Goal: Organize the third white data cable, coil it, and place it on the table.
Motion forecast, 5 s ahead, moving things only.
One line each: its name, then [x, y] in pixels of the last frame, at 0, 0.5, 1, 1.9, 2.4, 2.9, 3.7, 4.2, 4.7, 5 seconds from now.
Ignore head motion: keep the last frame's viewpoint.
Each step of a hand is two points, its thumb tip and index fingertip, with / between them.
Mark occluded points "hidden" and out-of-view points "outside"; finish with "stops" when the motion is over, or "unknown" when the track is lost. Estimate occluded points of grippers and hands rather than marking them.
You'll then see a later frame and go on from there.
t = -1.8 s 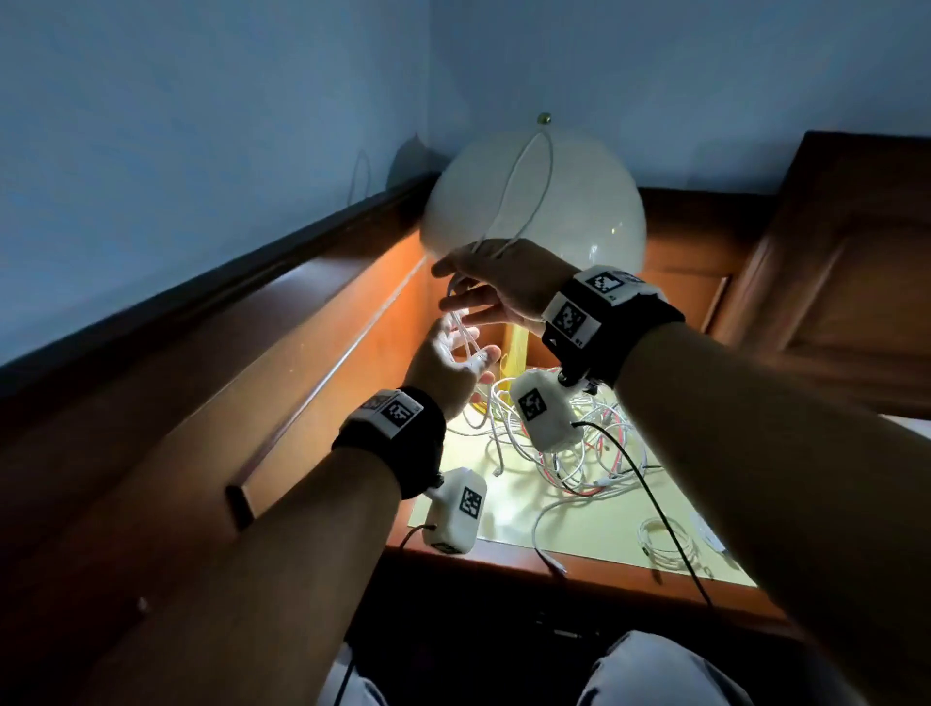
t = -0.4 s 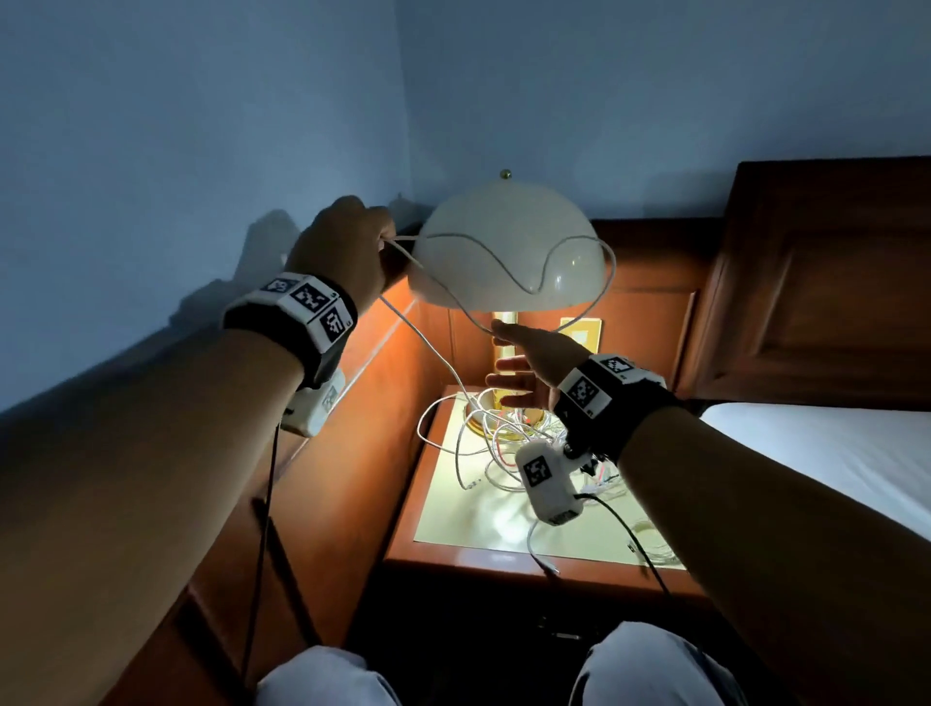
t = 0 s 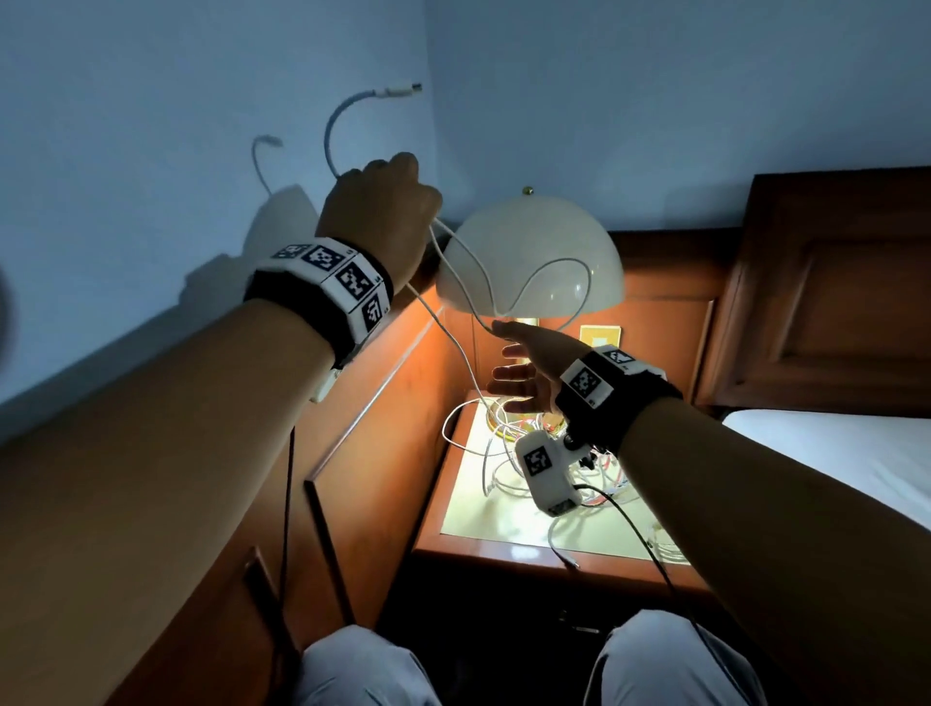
white data cable: [465, 269] [473, 264] [418, 303] [521, 361] [598, 625] [634, 658] [615, 549] [604, 538] [539, 491] [604, 546]
left hand: [396, 206]/[413, 205] [417, 243]/[435, 246] [375, 304]/[390, 302] [498, 380]/[499, 382] [597, 679]/[579, 625] [620, 559]/[625, 594] [593, 522]/[566, 569] [600, 552]/[596, 530] [460, 456]/[466, 479] [587, 543]/[578, 500]
right hand: [488, 326]/[498, 353] [495, 353]/[497, 361] [463, 318]/[464, 329] [586, 350]/[579, 341] [694, 531]/[659, 497] [648, 592]/[633, 593] [652, 558]/[655, 569] [655, 563]/[654, 585] [664, 561]/[685, 597] [658, 569]/[666, 596]

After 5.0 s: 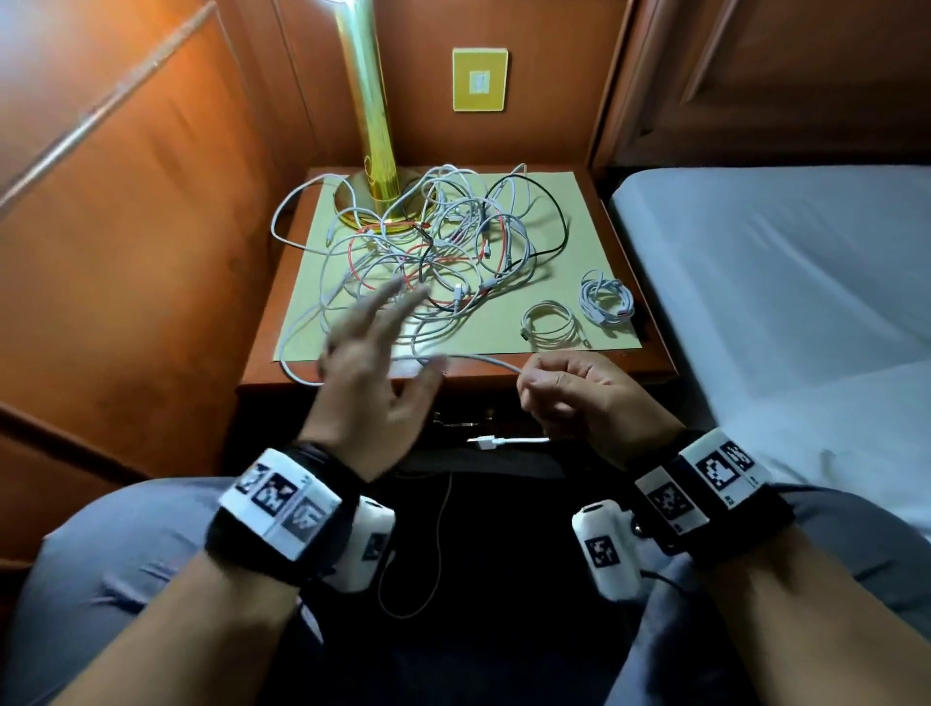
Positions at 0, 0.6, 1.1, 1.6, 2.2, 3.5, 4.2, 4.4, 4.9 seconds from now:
white data cable: [458, 358] [432, 301] [473, 379] [423, 327] [424, 344] [483, 400] [467, 394] [467, 394] [476, 396]
left hand: [436, 357]/[427, 301] [375, 313]/[370, 322] [436, 378]/[431, 386] [358, 330]/[354, 348] [375, 327]/[374, 334] [477, 398]/[466, 378] [440, 369]/[428, 385] [441, 363]/[427, 383] [448, 369]/[436, 393]
right hand: [524, 376]/[531, 405] [581, 317]/[589, 349] [573, 368]/[544, 355] [562, 351]/[539, 380] [515, 464]/[515, 478] [500, 393]/[500, 402] [509, 388]/[497, 383] [511, 393]/[496, 389] [533, 368]/[500, 392]

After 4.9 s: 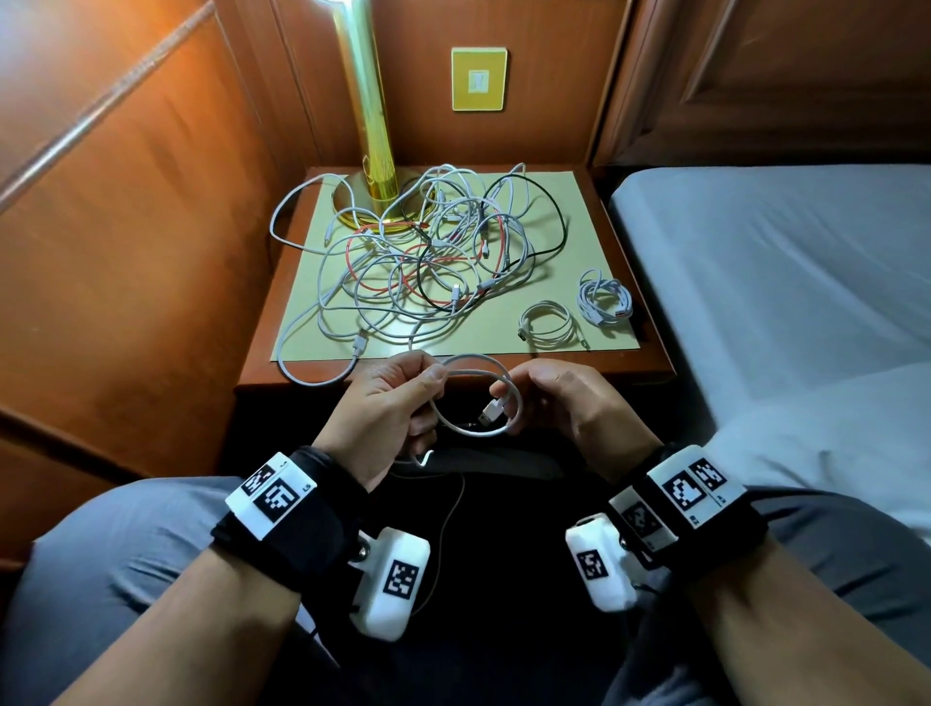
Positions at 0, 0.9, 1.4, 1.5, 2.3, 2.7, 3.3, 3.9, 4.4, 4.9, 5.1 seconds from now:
white data cable: [471, 397] [469, 398] [469, 401] [472, 407] [488, 420] [521, 343] [513, 382] [508, 398] [497, 414] stops
left hand: [443, 370]/[431, 394] [451, 372]/[442, 392] [457, 374]/[454, 379] [464, 378]/[462, 381] [479, 388]/[464, 380] [411, 347]/[413, 347] [500, 433]/[491, 437] [499, 409]/[489, 416] [490, 402]/[485, 368] [486, 390]/[480, 404] [469, 376]/[482, 406]
right hand: [528, 369]/[496, 393] [489, 398]/[487, 426] [498, 401]/[487, 390] [499, 389]/[489, 402] [507, 375]/[522, 414] [597, 325]/[617, 356] [533, 372]/[516, 391] [513, 386]/[503, 411] [529, 382]/[547, 413] [524, 356]/[532, 395] [512, 366]/[521, 410]

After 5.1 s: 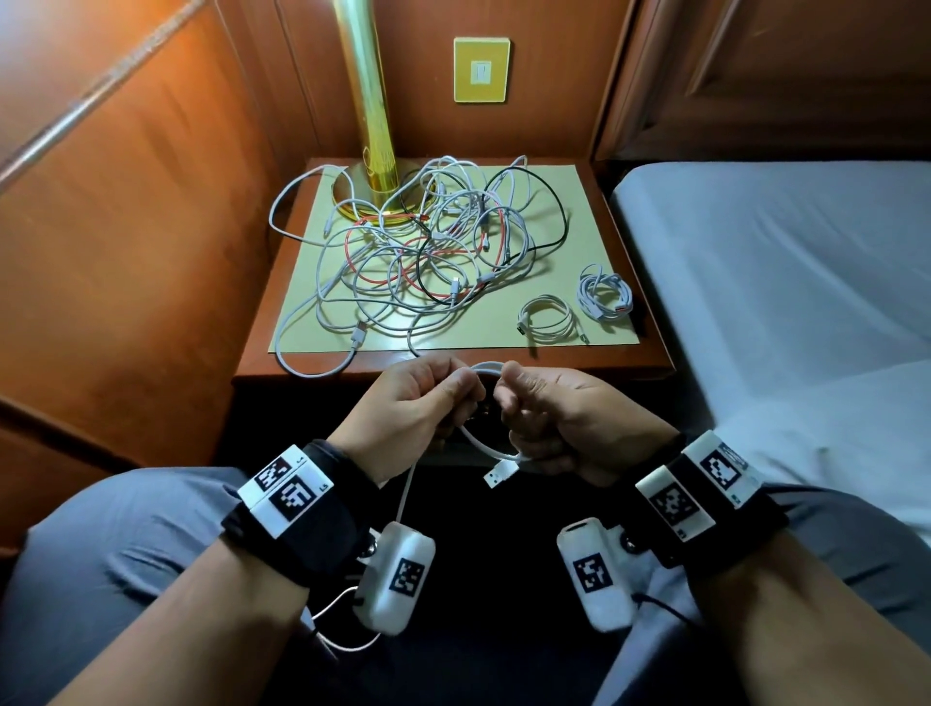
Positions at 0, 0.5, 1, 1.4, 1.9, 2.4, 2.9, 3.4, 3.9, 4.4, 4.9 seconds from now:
white data cable: [492, 410] [598, 318] [535, 374] [498, 404] [495, 404] [485, 414] [548, 359] [619, 303] [509, 397] [491, 423] [490, 434]
left hand: [467, 369]/[479, 398] [430, 357]/[440, 361] [508, 413]/[516, 408] [486, 386]/[465, 372] [479, 393]/[478, 397] [470, 369]/[469, 407] [445, 366]/[457, 356] [483, 409]/[482, 414] [492, 386]/[479, 394] [499, 409]/[480, 422] [484, 394]/[479, 423]
right hand: [510, 358]/[518, 403] [671, 285]/[664, 324] [543, 348]/[533, 385] [519, 354]/[524, 405] [530, 347]/[540, 393] [511, 363]/[514, 410] [598, 306]/[610, 362] [678, 286]/[655, 324] [512, 376]/[518, 415] [517, 379]/[534, 414] [512, 396]/[512, 427]

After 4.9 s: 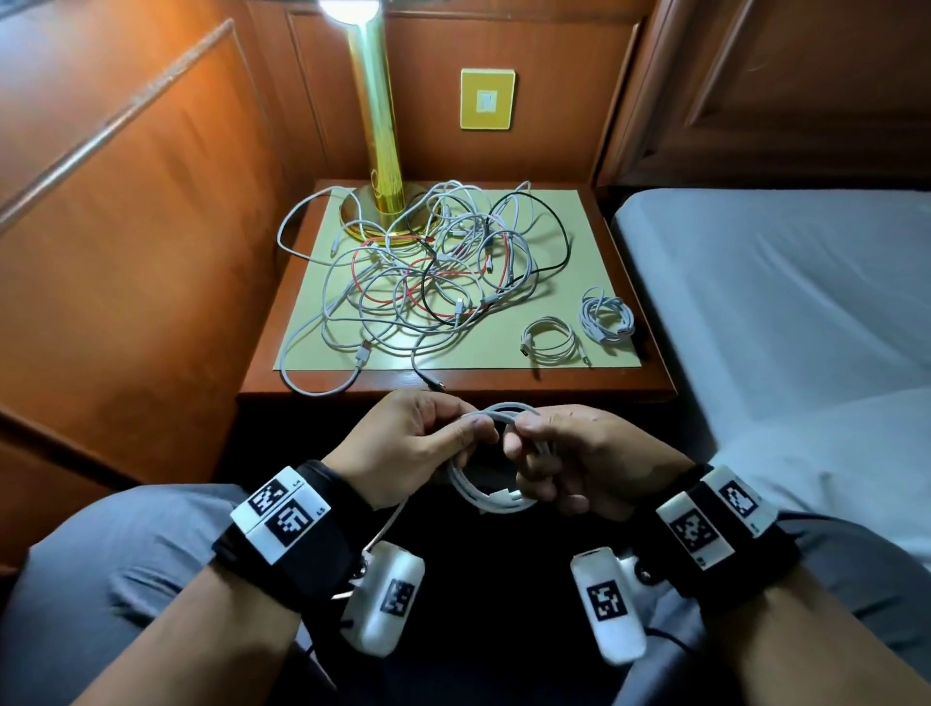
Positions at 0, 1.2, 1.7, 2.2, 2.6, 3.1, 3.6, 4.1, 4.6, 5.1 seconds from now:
white data cable: [495, 457] [547, 376] [500, 453] [507, 440] [517, 437] [508, 433] [504, 435] [509, 428] [509, 433] [507, 436]
left hand: [489, 417]/[483, 446] [484, 451]/[494, 450] [498, 428]/[470, 393] [493, 410]/[493, 414] [449, 402]/[456, 396] [450, 380]/[469, 383] [452, 383]/[444, 387] [486, 390]/[494, 395] [509, 445]/[495, 416] [514, 438]/[512, 412]
right hand: [517, 420]/[517, 451] [566, 357]/[551, 404] [511, 391]/[538, 445] [531, 380]/[545, 419] [541, 372]/[566, 414] [534, 374]/[563, 418] [533, 378]/[556, 423] [534, 375]/[547, 421] [525, 379]/[526, 426] [521, 382]/[517, 430]

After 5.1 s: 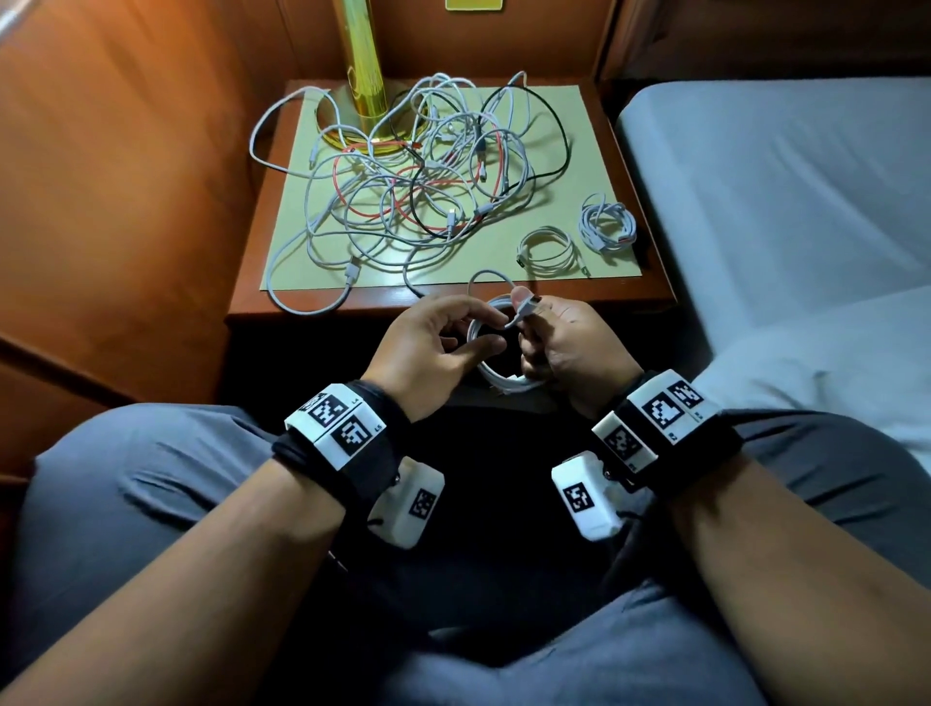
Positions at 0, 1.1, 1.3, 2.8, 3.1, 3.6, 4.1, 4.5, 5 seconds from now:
white data cable: [503, 342] [500, 331] [509, 321] [502, 308] [545, 285] [503, 295] [478, 262] [528, 114] [531, 119]
left hand: [511, 344]/[509, 318] [450, 299]/[448, 311] [443, 281]/[472, 315] [493, 326]/[462, 321] [511, 336]/[484, 321] [490, 318]/[480, 319] [457, 269]/[441, 277] [497, 120]/[488, 138] [505, 129]/[489, 136]
right hand: [517, 287]/[514, 334] [528, 269]/[550, 316] [544, 261]/[554, 311] [549, 259]/[537, 292] [605, 229]/[601, 264] [553, 248]/[534, 294] [515, 260]/[512, 268] [571, 130]/[558, 150] [570, 121]/[560, 128]

